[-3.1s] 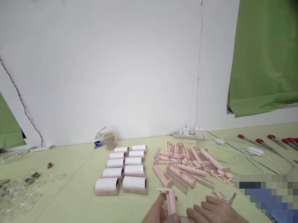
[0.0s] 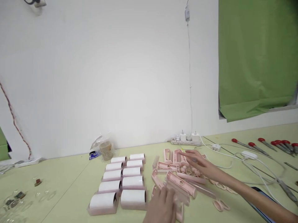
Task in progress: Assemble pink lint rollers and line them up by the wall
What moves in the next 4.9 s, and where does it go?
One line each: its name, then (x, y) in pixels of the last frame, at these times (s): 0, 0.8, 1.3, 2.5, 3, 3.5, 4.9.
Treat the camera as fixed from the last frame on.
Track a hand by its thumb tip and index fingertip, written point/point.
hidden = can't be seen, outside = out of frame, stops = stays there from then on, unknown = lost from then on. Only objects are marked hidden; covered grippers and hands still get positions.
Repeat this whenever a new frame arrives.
white lint roll: (133, 197) (133, 197) (133, 197) (133, 197) (133, 197) (133, 197) (184, 202)
clear roller cover: (134, 206) (134, 206) (134, 206) (134, 206) (134, 206) (134, 206) (167, 188)
pink roller frame: (178, 212) (175, 215) (176, 192) (178, 198) (176, 196) hidden hidden
metal scissors: hidden (190, 151) (242, 167) (231, 171) stops
left hand: (170, 209)/(173, 195) outside/(175, 187) (185, 199)/(171, 172) (178, 195)/(178, 182) (179, 198)/(181, 184) (153, 195)/(149, 195) (166, 173)/(161, 173)
right hand: (190, 160)/(182, 154) (187, 141)/(185, 144) (241, 167)/(239, 165) unknown

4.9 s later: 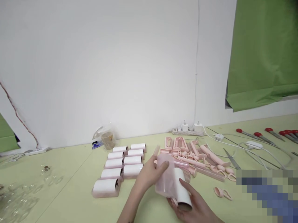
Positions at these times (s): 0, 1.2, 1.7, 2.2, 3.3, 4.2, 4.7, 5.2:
white lint roll: (182, 188) hidden (178, 195) (158, 176) (146, 184) (142, 179) (138, 179) (141, 182)
clear roller cover: (165, 176) (160, 195) stops
pink roller frame: hidden hidden hidden hidden hidden (161, 147) (146, 175) (147, 178)
pink roll end plug: hidden (165, 175) (171, 180) (144, 163) hidden hidden (131, 164) hidden
pink roll end plug: hidden hidden hidden (185, 196) (148, 201) (146, 194) (144, 193) (146, 198)
left hand: (165, 163)/(160, 162) (164, 176)/(165, 170) (167, 182)/(174, 178) (146, 166)/(148, 162) (141, 167)/(147, 171) (135, 164)/(141, 166) (132, 164)/(140, 165) (136, 166)/(137, 162)

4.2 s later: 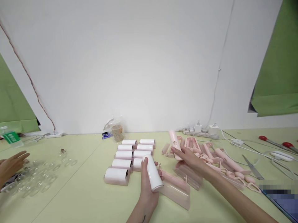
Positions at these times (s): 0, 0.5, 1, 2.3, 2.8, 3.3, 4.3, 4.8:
white lint roll: (153, 173) (150, 172) (153, 176) (185, 216) (184, 205) (183, 192) (187, 214) (190, 214)
clear roller cover: (176, 195) (176, 195) (176, 195) (176, 195) (176, 195) (171, 191) (169, 211) (190, 221)
pink roller frame: (175, 144) (160, 170) (160, 172) hidden hidden (192, 185) (189, 203) (190, 202)
left hand: (148, 157)/(152, 160) (144, 157)/(152, 159) (149, 159)/(149, 156) outside/(183, 208) unknown
right hand: (172, 147)/(172, 153) (160, 167)/(151, 166) (160, 171)/(151, 165) unknown

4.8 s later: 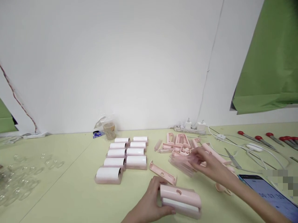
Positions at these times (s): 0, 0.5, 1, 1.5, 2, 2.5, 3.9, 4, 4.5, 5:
white lint roll: (181, 206) (181, 205) (181, 205) (180, 206) (184, 206) (185, 208) (189, 208) (189, 208) (188, 208) hidden
clear roller cover: (181, 212) (182, 211) (182, 211) (180, 212) (184, 211) (184, 213) (190, 213) (190, 212) hidden hidden
pink roller frame: (181, 195) (181, 194) (181, 195) (180, 196) (186, 197) (189, 199) (188, 199) (187, 199) (190, 200) (165, 193)
translucent pink handle tube: (190, 160) (183, 180) (183, 185) (181, 182) (180, 178) (179, 177) (179, 181) (179, 180) (182, 183) hidden
pink handle cap with heart loop: (223, 188) (223, 188) (223, 188) (223, 188) (220, 186) (185, 167) (181, 167) (181, 167) (184, 167) (186, 168)
left hand: (173, 216)/(167, 185) (174, 214)/(164, 177) (176, 216)/(168, 185) (174, 216)/(168, 186) (193, 192)/(178, 158) (188, 181)/(189, 183) (180, 170)/(178, 175) (182, 169)/(178, 172) (173, 172)/(181, 189) (181, 172)/(185, 176)
right hand: (191, 162)/(189, 160) (186, 176)/(178, 172) (189, 186)/(179, 189) (185, 184)/(172, 166) (216, 185)/(215, 184) (192, 176)/(176, 164) (176, 171)/(170, 170) (176, 169)/(173, 169) (173, 175)/(161, 172) (172, 165)/(162, 174)

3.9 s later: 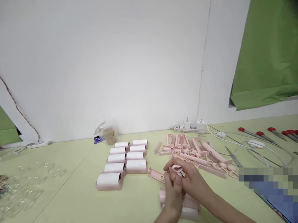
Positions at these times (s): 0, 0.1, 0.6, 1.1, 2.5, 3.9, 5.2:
white lint roll: (187, 211) (188, 211) (186, 211) hidden hidden (155, 133) (155, 133)
white lint roll: (109, 180) (109, 180) (109, 180) (109, 180) (109, 180) (135, 185) (196, 180)
clear roller cover: (188, 216) (189, 215) hidden hidden hidden (155, 135) (155, 135)
clear roller cover: (109, 187) (109, 187) (109, 187) (109, 187) (109, 187) (130, 195) (177, 192)
pink roller frame: (186, 202) (186, 201) (187, 203) (164, 198) (163, 195) (155, 130) (155, 130)
translucent pink handle tube: (177, 184) (177, 182) (179, 185) hidden (179, 189) (154, 123) (154, 123)
pink handle cap with heart loop: (178, 170) (177, 170) (179, 170) (183, 171) (179, 175) (154, 117) (154, 117)
left hand: (176, 173)/(176, 177) (178, 172)/(177, 175) (169, 175)/(180, 192) (178, 175)/(184, 178) (178, 182)/(181, 185) (144, 199)/(122, 170) (178, 183)/(173, 171)
right hand: (174, 174)/(168, 173) (173, 172)/(170, 172) (169, 178)/(157, 176) (168, 169)/(159, 178) (178, 187)/(169, 173) (162, 159)/(157, 156) (188, 162)/(181, 169)

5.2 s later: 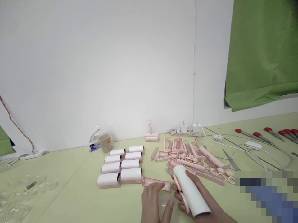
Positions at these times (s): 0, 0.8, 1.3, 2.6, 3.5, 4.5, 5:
white lint roll: (191, 191) (180, 209) (181, 204) (139, 184) (145, 183) (181, 217) (175, 204)
clear roller cover: (168, 209) (143, 210) stops
pink roller frame: (156, 183) (156, 183) (156, 183) hidden (154, 178) (191, 218) (185, 201)
pink roll end plug: (177, 182) (169, 186) (163, 182) hidden hidden hidden hidden
pink roll end plug: (185, 203) hidden hidden (142, 196) (154, 197) hidden hidden
left hand: (173, 195)/(168, 181) (163, 178)/(174, 177) (164, 178)/(168, 172) (136, 168)/(143, 169) (140, 169)/(136, 165) outside/(180, 199) unknown
right hand: (184, 170)/(177, 179) (172, 187)/(171, 220) (175, 184)/(173, 203) (158, 195)/(143, 189) (151, 167)/(146, 165) outside unknown

